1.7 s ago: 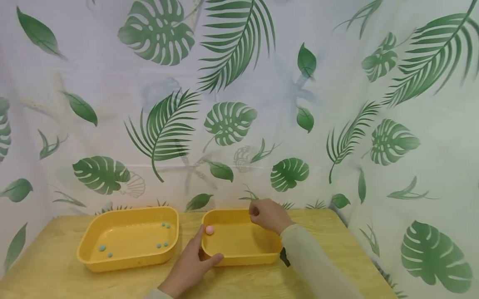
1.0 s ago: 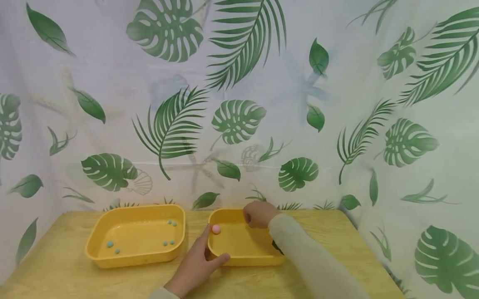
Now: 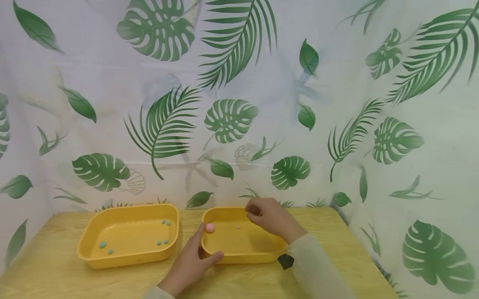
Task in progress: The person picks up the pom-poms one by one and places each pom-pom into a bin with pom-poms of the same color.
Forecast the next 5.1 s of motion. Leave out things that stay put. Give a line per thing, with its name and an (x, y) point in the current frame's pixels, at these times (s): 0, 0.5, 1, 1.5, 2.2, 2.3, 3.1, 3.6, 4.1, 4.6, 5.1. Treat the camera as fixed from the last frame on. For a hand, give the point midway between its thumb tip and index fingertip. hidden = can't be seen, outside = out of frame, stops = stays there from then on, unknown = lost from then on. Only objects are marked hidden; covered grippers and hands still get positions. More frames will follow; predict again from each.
right hand: (253, 210) (267, 238) (267, 254) (270, 277) (272, 291) (273, 288) (269, 275) (270, 274) (272, 274) (269, 248) (279, 224)

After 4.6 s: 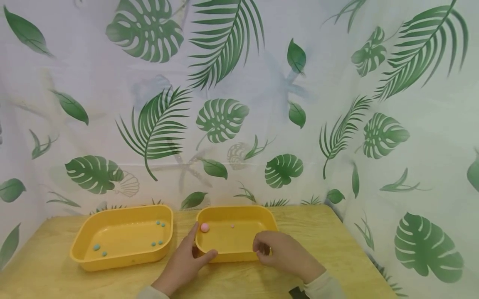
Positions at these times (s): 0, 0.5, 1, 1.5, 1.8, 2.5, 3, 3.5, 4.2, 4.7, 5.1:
right hand: (263, 245) (272, 221) (271, 212) (253, 197) (248, 204) (243, 218) (243, 216) (253, 216) (256, 254) (260, 285) (257, 290)

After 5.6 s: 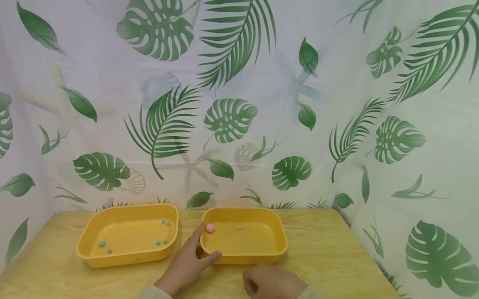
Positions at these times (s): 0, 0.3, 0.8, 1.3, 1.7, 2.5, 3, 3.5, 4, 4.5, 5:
small pink pom-pom: hidden (249, 284) (245, 283) (245, 284) (245, 284) (245, 265) (257, 247) (265, 239) (263, 239) (267, 210) hidden
right hand: (257, 284) (256, 276) (251, 273) (251, 274) (251, 274) (252, 256) (264, 238) (272, 233) (270, 231) (273, 207) (260, 211)

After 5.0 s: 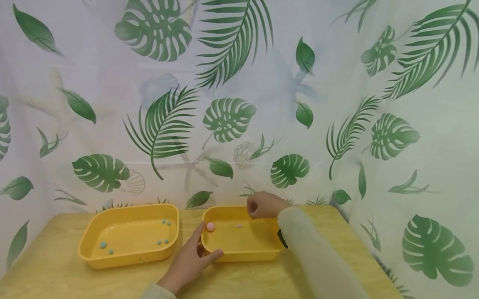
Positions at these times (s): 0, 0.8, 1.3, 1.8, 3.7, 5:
right hand: (260, 209) (257, 216) (250, 205) (271, 220) (285, 289) (269, 269)

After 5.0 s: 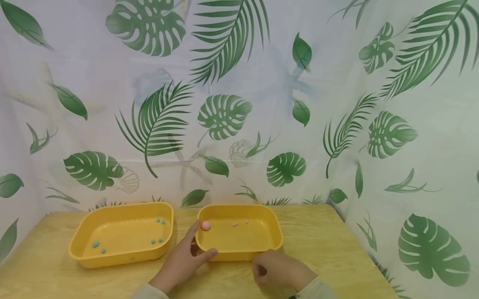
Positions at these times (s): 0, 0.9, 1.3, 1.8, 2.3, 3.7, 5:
small pink pom-pom: hidden hidden hidden (262, 232) (257, 204) hidden (242, 224)
right hand: (264, 268) (261, 269) (259, 260) (268, 225) (265, 200) (245, 218) unknown

